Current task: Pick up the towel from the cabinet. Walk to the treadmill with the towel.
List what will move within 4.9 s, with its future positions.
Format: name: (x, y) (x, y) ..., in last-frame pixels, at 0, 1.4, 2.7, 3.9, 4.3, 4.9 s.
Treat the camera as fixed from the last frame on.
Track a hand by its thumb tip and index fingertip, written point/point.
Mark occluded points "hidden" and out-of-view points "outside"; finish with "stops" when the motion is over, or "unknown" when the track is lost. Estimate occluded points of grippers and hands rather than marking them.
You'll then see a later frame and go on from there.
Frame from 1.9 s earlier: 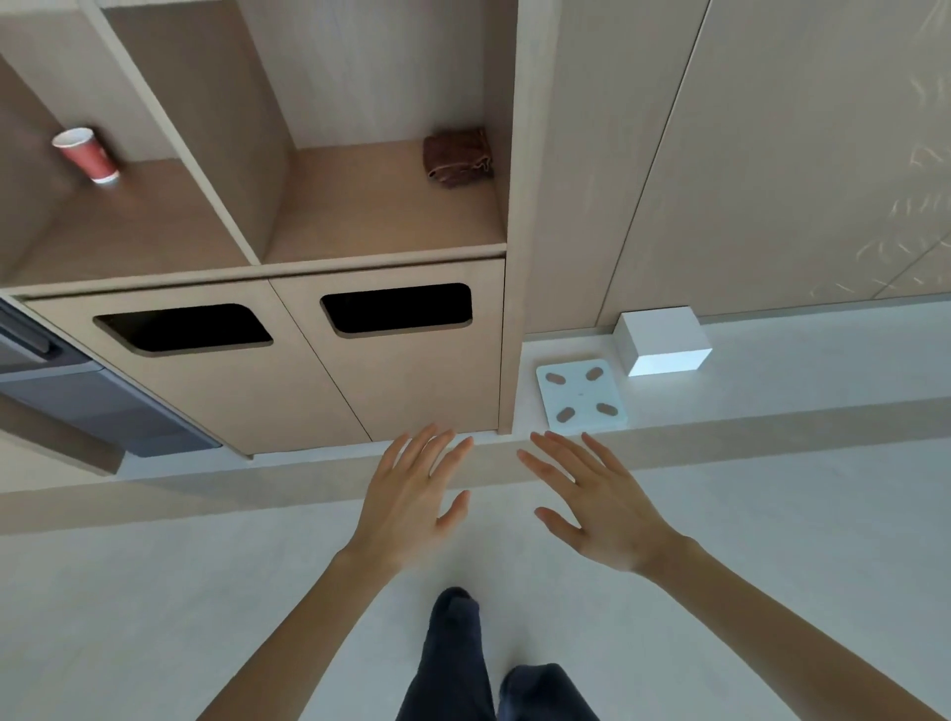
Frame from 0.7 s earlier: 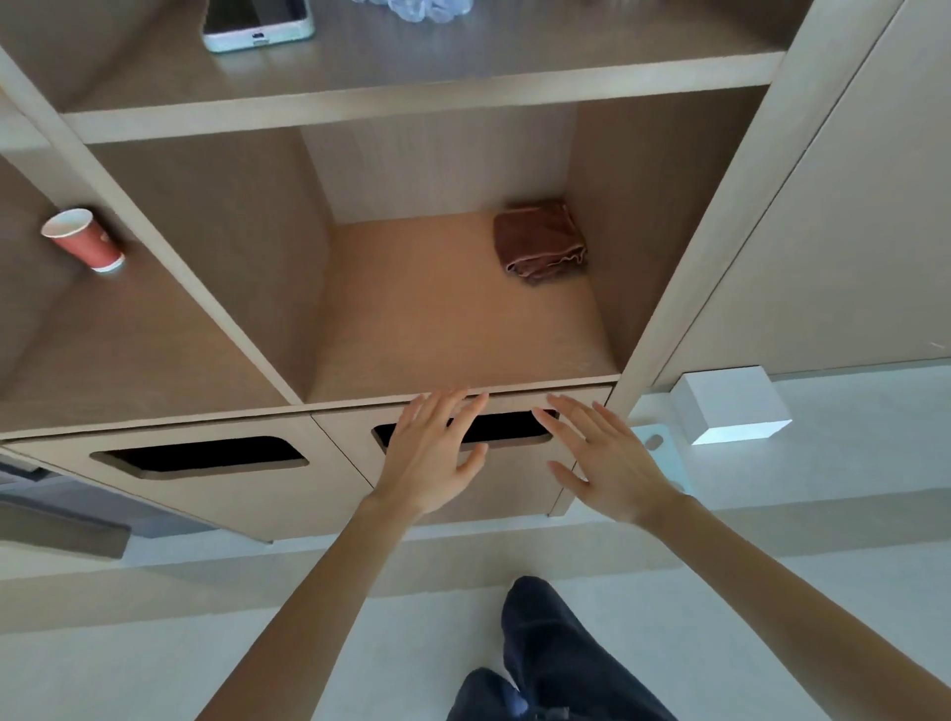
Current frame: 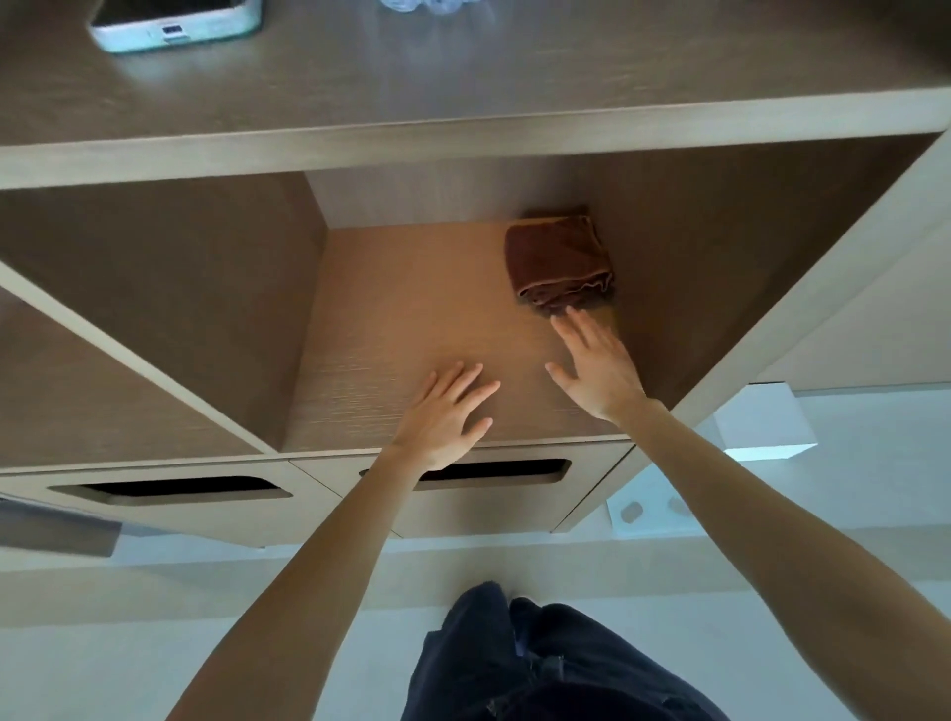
brown towel: (559, 263) (559, 385) (647, 589) hidden hidden hidden
left hand: (486, 416)/(494, 379) (457, 421)/(461, 381) (509, 472)/(540, 458) outside unknown
right hand: (549, 362)/(557, 313) (509, 391)/(525, 348) (625, 553)/(635, 538) unknown

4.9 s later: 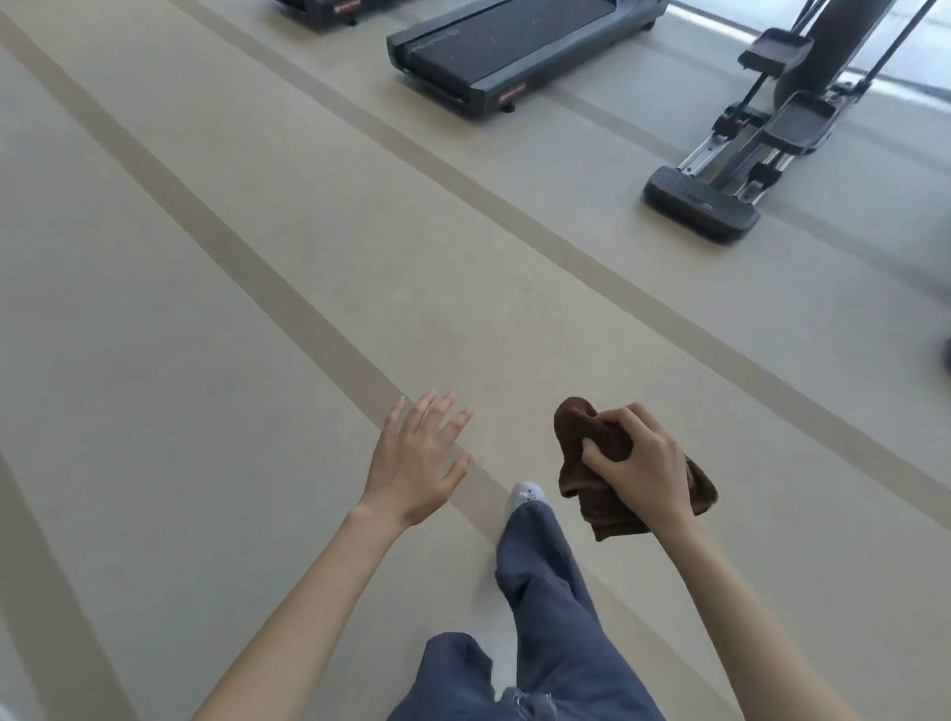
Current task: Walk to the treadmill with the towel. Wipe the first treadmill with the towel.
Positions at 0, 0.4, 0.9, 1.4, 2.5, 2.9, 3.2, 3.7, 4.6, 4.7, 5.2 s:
brown towel: (627, 468) (627, 273) (584, 181) (520, 74) outside outside outside outside outside outside outside
left hand: (465, 452)/(464, 412) (498, 285)/(494, 259) (485, 189)/(481, 173) (441, 76)/(442, 63) outside outside outside outside outside outside outside
right hand: (586, 445)/(593, 432) (592, 261)/(598, 251) (556, 176)/(560, 167) (499, 69)/(501, 58) outside outside outside outside outside outside outside

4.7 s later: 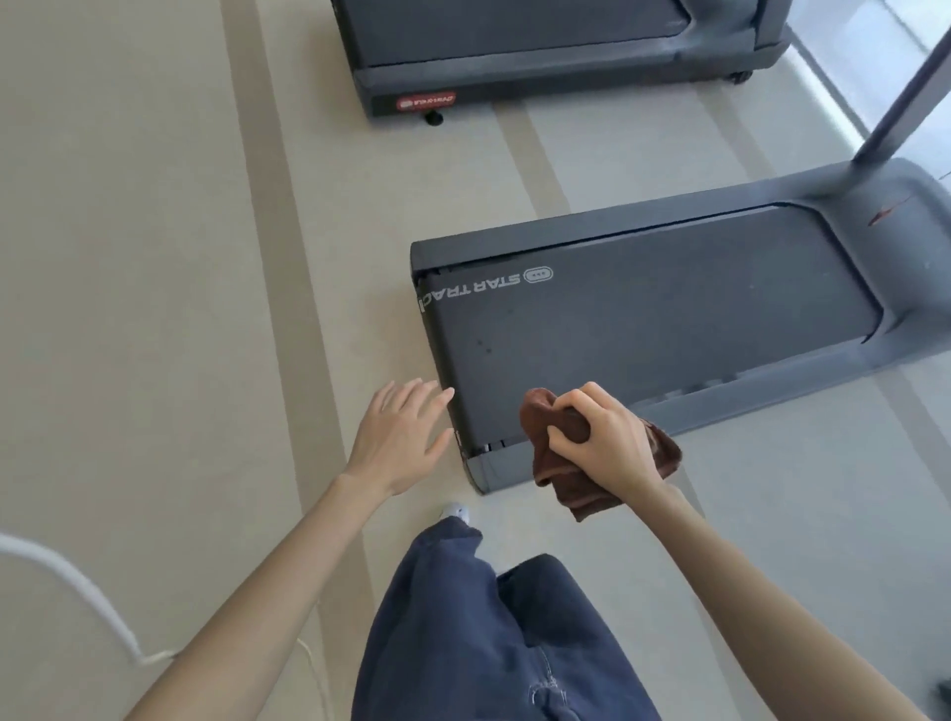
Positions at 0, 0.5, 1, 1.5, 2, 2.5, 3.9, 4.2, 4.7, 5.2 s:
brown towel: (593, 453) (594, 397) (546, 409) (526, 387) (531, 406) (533, 416) (522, 419) (503, 389) (491, 392) (496, 418)
left hand: (445, 429)/(443, 392) (497, 436)/(484, 415) (495, 429)/(484, 412) (495, 422)/(488, 402) (491, 425)/(483, 407) (491, 424)/(483, 408) (481, 451)/(475, 435) (481, 447)/(475, 430) (479, 448)/(470, 432) (487, 445)/(468, 431)
right hand: (552, 428)/(555, 415) (557, 388)/(555, 379) (525, 404)/(522, 396) (507, 381)/(507, 371) (510, 405)/(510, 392) (512, 422)/(511, 404) (500, 415)/(505, 409) (481, 385)/(477, 379) (469, 392)/(466, 384) (475, 421)/(471, 415)

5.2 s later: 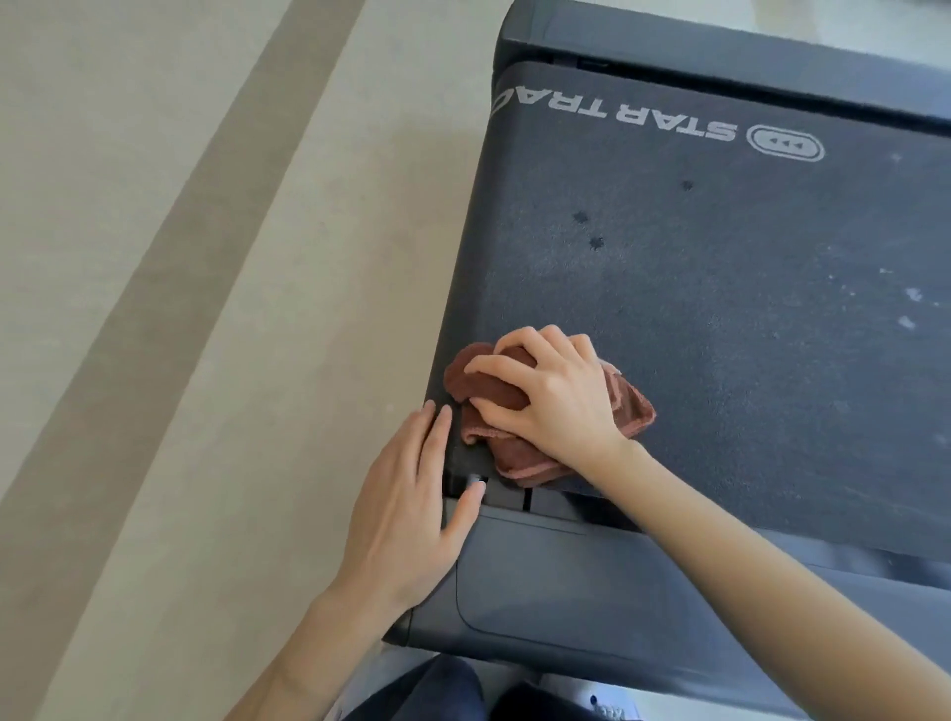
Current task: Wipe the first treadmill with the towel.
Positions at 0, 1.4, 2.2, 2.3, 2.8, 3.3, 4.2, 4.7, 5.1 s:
brown towel: (544, 410) (845, 496) (854, 496) outside outside (933, 439) outside (871, 376) (705, 338)
left hand: (478, 476)/(443, 411) (616, 410)/(603, 342) (651, 417)/(640, 344) (683, 429)/(672, 357) (851, 469)/(808, 399) (850, 462)/(821, 399) (772, 416)/(749, 361) (714, 411)/(702, 359) (650, 366)/(623, 309)
right hand: (475, 389)/(473, 369) (815, 426)/(840, 415) (820, 457)/(824, 422) (934, 466)/(947, 436) outside (903, 393)/(900, 373) (925, 370)/(922, 350) (815, 341)/(808, 322) (651, 314)/(646, 291)

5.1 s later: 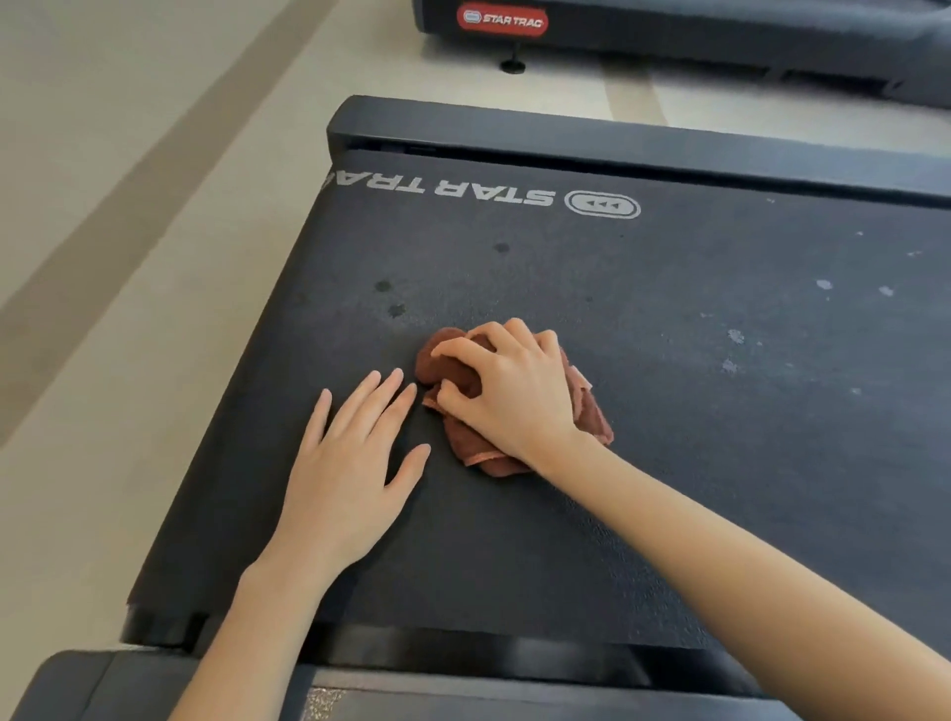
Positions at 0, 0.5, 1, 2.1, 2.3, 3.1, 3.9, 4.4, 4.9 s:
brown towel: (510, 401) (782, 450) outside outside outside outside outside outside outside
left hand: (427, 441)/(414, 377) (574, 442)/(563, 373) (809, 519)/(802, 441) outside outside outside/(925, 445) outside/(927, 453) outside/(919, 461) outside/(928, 462)
right hand: (442, 380)/(442, 356) (734, 410)/(725, 388) (893, 508)/(903, 480) outside outside outside outside outside outside

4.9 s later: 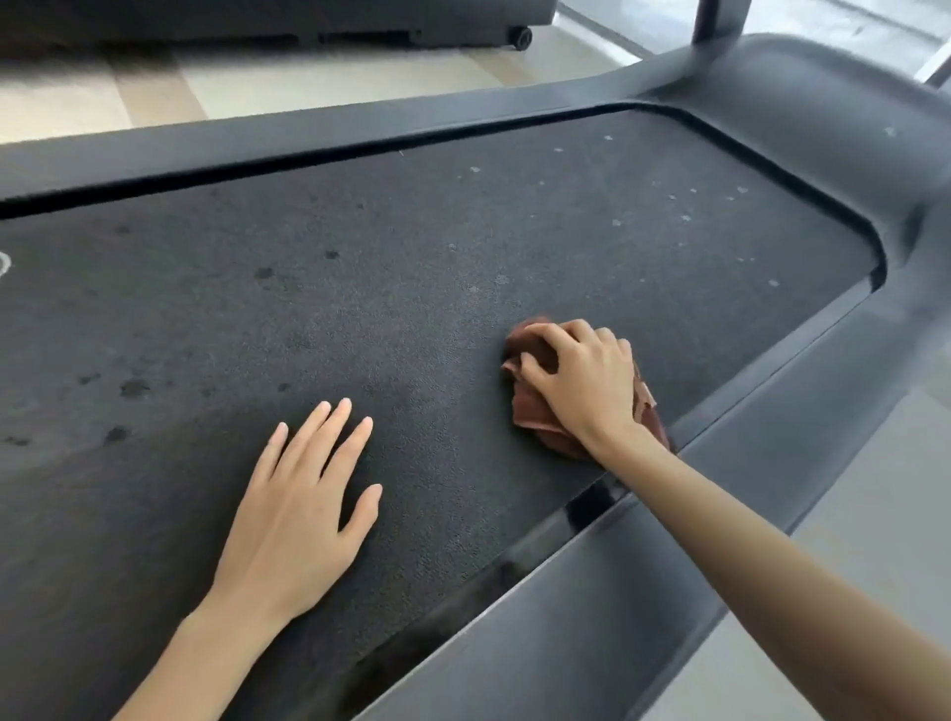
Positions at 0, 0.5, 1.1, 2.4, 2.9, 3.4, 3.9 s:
brown towel: (580, 391) (553, 364) (616, 325) (671, 358) (685, 348) (663, 322) (718, 318)
left hand: (374, 484)/(360, 424) (341, 497)/(318, 446) (328, 491)/(318, 443) (414, 468)/(388, 432) (609, 360)/(579, 316) (608, 363)/(576, 323) (601, 361)/(561, 339)
right hand: (524, 351)/(532, 333) (509, 326)/(518, 313) (585, 290)/(594, 284) (637, 327)/(635, 308) (641, 335)/(630, 322) (616, 306)/(614, 300) (686, 281)/(690, 273)

